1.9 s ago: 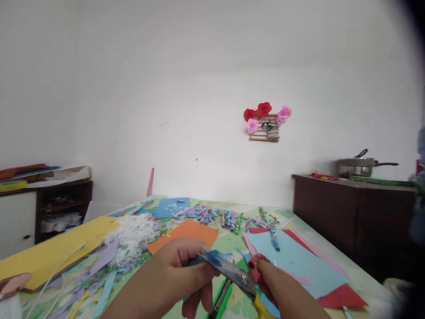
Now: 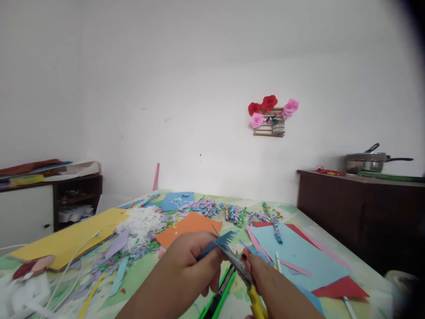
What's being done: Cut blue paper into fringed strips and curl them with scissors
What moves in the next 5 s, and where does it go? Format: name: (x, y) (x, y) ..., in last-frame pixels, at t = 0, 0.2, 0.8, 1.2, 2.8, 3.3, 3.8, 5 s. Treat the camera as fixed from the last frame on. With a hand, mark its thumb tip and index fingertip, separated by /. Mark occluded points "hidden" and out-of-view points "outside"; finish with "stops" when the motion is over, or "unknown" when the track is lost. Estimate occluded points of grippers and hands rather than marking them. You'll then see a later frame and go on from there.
scissors with red and yellow handles: (247, 276) (246, 282) (239, 288) (239, 293) (246, 284) (250, 282) (254, 279) hidden
small fringed blue paper strip: (219, 243) (218, 245) (217, 251) (217, 254) (220, 247) (216, 238) (226, 241) (229, 231)
left hand: (226, 246)/(216, 280) (225, 251)/(213, 289) (219, 259)/(208, 294) (220, 262)/(212, 296) (226, 255)/(221, 278) (228, 239)/(222, 266) (237, 249)/(226, 281) (230, 240)/(227, 240)
right hand: (251, 310)/(237, 263) (256, 313)/(236, 271) (235, 314)/(228, 285) outside/(230, 284) (246, 317)/(237, 277) unknown

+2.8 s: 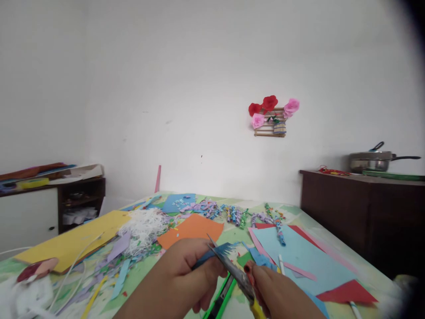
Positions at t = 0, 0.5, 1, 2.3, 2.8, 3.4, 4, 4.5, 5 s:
scissors with red and yellow handles: (247, 288) (251, 286) (255, 283) hidden hidden (288, 312) outside outside outside
small fringed blue paper strip: (219, 251) (216, 241) (225, 245) (229, 233) (248, 257) (256, 252) (252, 259) (260, 282) (265, 286)
left hand: (226, 259)/(220, 282) (228, 242)/(222, 270) (237, 252)/(226, 285) (230, 243)/(227, 243) (246, 269)/(251, 258) (256, 260)/(247, 259) (254, 276)/(256, 280) (266, 289)/(260, 310) (268, 294)/(264, 318)

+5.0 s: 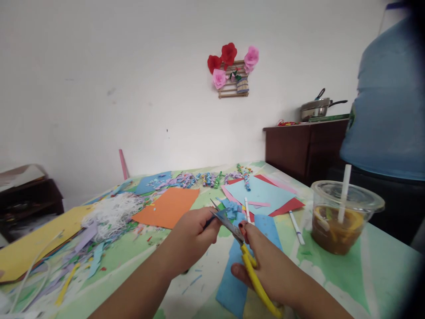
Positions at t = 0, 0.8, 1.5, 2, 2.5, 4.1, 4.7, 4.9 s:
small fringed blue paper strip: (216, 216) (219, 218) (220, 219) (218, 220) (214, 218) (220, 207) (219, 210) (221, 211)
left hand: (219, 221)/(215, 237) (221, 221)/(218, 237) (222, 225)/(216, 240) (220, 230)/(221, 235) (217, 222)/(208, 240) (224, 207)/(224, 220) (223, 211)/(221, 227) (224, 210)/(224, 227)
right hand: (235, 266)/(236, 233) (238, 279)/(229, 232) (240, 267)/(235, 239) (239, 267)/(233, 243) (234, 279)/(231, 234) (237, 258)/(231, 257) unknown

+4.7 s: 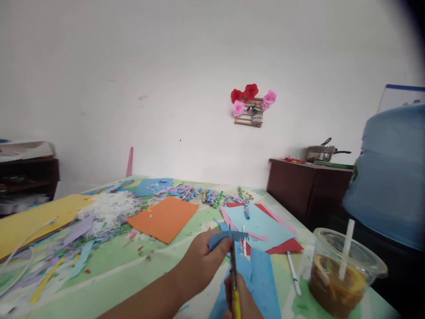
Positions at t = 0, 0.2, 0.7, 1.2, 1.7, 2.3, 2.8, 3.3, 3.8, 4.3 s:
scissors with red and yellow handles: (235, 279) (235, 281) (234, 287) (235, 288) (233, 281) (232, 284) (231, 288) (233, 284) (235, 278) (278, 253)
small fringed blue paper strip: (226, 237) (227, 238) (228, 241) (228, 244) (225, 237) (224, 236) (225, 241) (226, 240) (223, 234) (234, 239)
left hand: (230, 239)/(225, 255) (231, 238)/(227, 256) (232, 243)/(228, 260) (234, 244)/(228, 265) (228, 238)/(225, 256) (226, 238)/(224, 255) (229, 242)/(225, 262) (229, 241)/(224, 260) (225, 234)/(224, 251) (234, 240)/(233, 259)

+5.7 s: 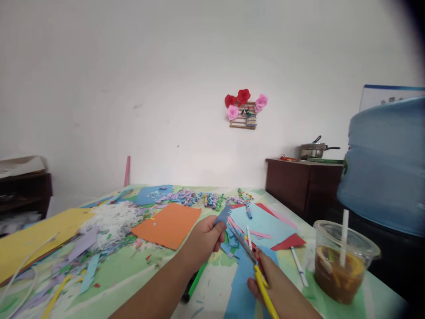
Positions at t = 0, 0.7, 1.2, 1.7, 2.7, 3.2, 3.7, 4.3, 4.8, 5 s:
scissors with red and yellow handles: (254, 261) (249, 275) (251, 284) (251, 280) (252, 280) (252, 277) (254, 279) (252, 282) stops
small fringed blue paper strip: (223, 216) (236, 240) (235, 251) (234, 245) (238, 242) (237, 237) (239, 243) (236, 246) (236, 236) (237, 242)
left hand: (226, 221)/(222, 237) (237, 247)/(234, 259) (236, 254)/(233, 267) (237, 253)/(228, 269) (240, 249)/(232, 270) (233, 243)/(231, 262) (235, 250)/(233, 269) (239, 256)/(234, 268) (235, 245)/(226, 263) (235, 252)/(229, 266)
right hand: (250, 277)/(249, 251) (245, 299)/(239, 264) (245, 312)/(244, 263) (248, 300)/(247, 276) (247, 302)/(246, 270) (250, 299)/(248, 259) (250, 302)/(248, 268) (246, 300)/(244, 272) (243, 306)/(241, 267) (245, 308)/(241, 271)

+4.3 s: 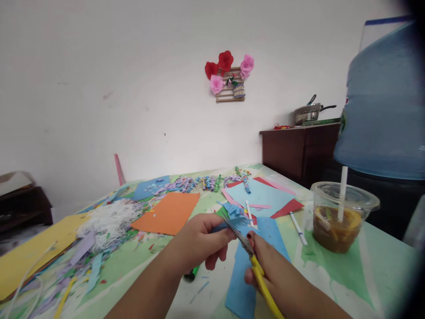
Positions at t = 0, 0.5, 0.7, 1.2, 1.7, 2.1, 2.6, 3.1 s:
scissors with red and yellow handles: (251, 253) (249, 252) (249, 254) (248, 262) (247, 259) stops
small fringed blue paper strip: (229, 225) (228, 215) (229, 221) (227, 229) (232, 226) (228, 226) (233, 228) (231, 223)
left hand: (233, 234)/(228, 247) (228, 224)/(219, 244) (228, 231)/(223, 246) (229, 234)/(227, 249) (226, 238)/(226, 249) (231, 232)/(223, 249) (232, 238)/(231, 253) (231, 238)/(233, 248)
right hand: (246, 271)/(243, 246) (244, 278)/(239, 242) (245, 278)/(239, 246) (244, 286)/(236, 260) (243, 283)/(238, 258) (245, 287)/(236, 257) (243, 288)/(239, 254) (241, 277)/(234, 258)

